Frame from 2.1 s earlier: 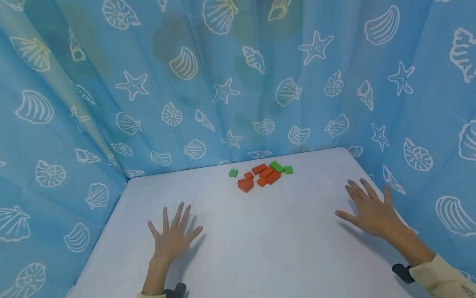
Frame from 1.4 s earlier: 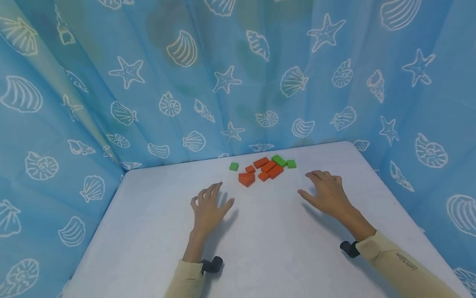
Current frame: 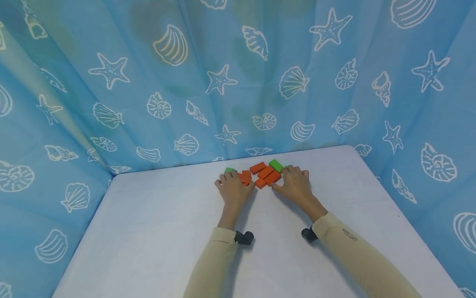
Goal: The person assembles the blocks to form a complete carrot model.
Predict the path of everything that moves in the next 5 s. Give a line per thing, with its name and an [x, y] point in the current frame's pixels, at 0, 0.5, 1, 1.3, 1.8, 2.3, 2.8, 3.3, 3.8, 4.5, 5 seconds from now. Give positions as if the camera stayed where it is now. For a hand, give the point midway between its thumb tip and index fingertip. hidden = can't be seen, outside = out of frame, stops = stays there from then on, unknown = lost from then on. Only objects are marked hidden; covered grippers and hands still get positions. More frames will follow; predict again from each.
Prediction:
orange rectangular block: [245, 179] [248, 182] [237, 217] stops
orange rectangular block: [273, 178] [273, 178] [273, 178] [273, 178] [272, 177] [270, 181] [252, 211] [248, 215] stops
left hand: [248, 176] [251, 182] [241, 215] stops
right hand: [280, 177] [279, 177] [278, 177] [277, 176] [276, 176] [273, 181] [255, 210] [251, 215] [251, 216] [255, 203] [265, 179]

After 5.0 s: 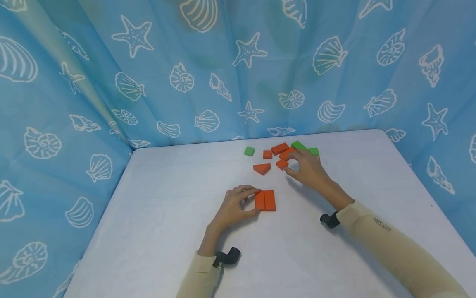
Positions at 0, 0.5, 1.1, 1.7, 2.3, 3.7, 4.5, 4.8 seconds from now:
orange rectangular block: [286, 154] [288, 153] [288, 153] [289, 153] [292, 151] [281, 195] [279, 200] [278, 200]
right hand: [288, 163] [293, 153] [290, 153] [291, 154] [294, 153] [282, 194] [281, 199] [280, 199]

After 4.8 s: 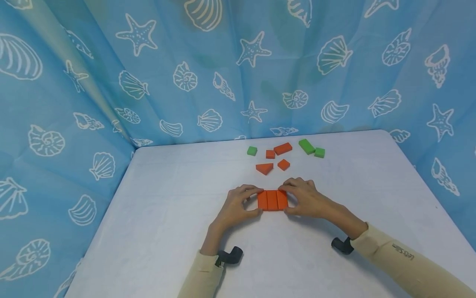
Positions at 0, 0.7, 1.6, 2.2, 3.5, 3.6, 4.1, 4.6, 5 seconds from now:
orange square block: [283, 165] [283, 165] [284, 167] [279, 185] [271, 215] stops
right hand: [283, 199] [288, 164] [286, 167] [282, 185] [275, 213] [275, 213] [276, 212] [283, 178] [280, 156]

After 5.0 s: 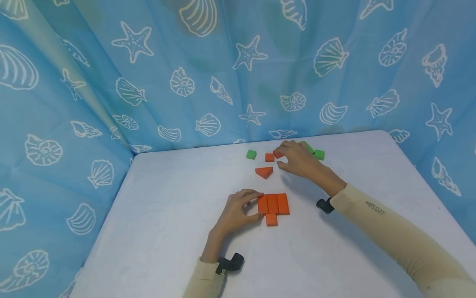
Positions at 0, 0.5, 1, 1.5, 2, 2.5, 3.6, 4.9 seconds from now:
orange square block: [269, 157] [269, 157] [268, 158] [273, 157] [281, 178] [285, 204] [283, 218] [283, 220]
right hand: [279, 159] [274, 156] [271, 158] [275, 158] [282, 178] [285, 204] [284, 216] [286, 202]

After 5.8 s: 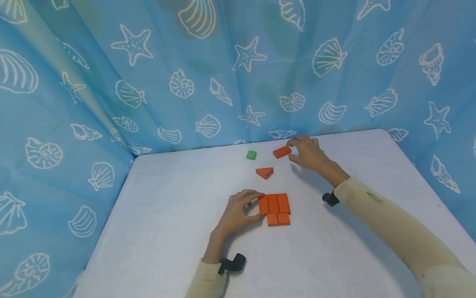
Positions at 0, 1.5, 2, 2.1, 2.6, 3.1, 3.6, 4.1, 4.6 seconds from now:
orange rectangular block: [282, 151] [289, 159] [286, 188] [285, 194] [283, 216] [282, 226] stops
right hand: [290, 151] [296, 161] [293, 188] [292, 194] [289, 213] [289, 224] stops

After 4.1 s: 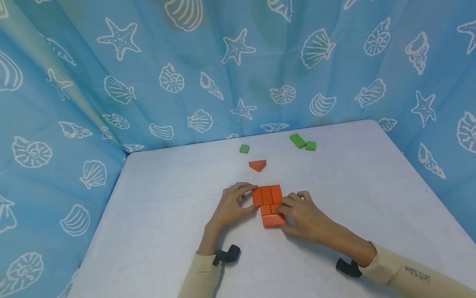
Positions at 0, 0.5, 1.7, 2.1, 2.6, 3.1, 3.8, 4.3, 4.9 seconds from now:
orange triangular block: [258, 165] [258, 165] [258, 165] [257, 165] [262, 164] [273, 182] [281, 215] [276, 226] [275, 230]
right hand: [282, 217] [281, 218] [267, 161] [262, 164] [269, 164] [281, 182] [288, 212] [285, 222] [282, 226]

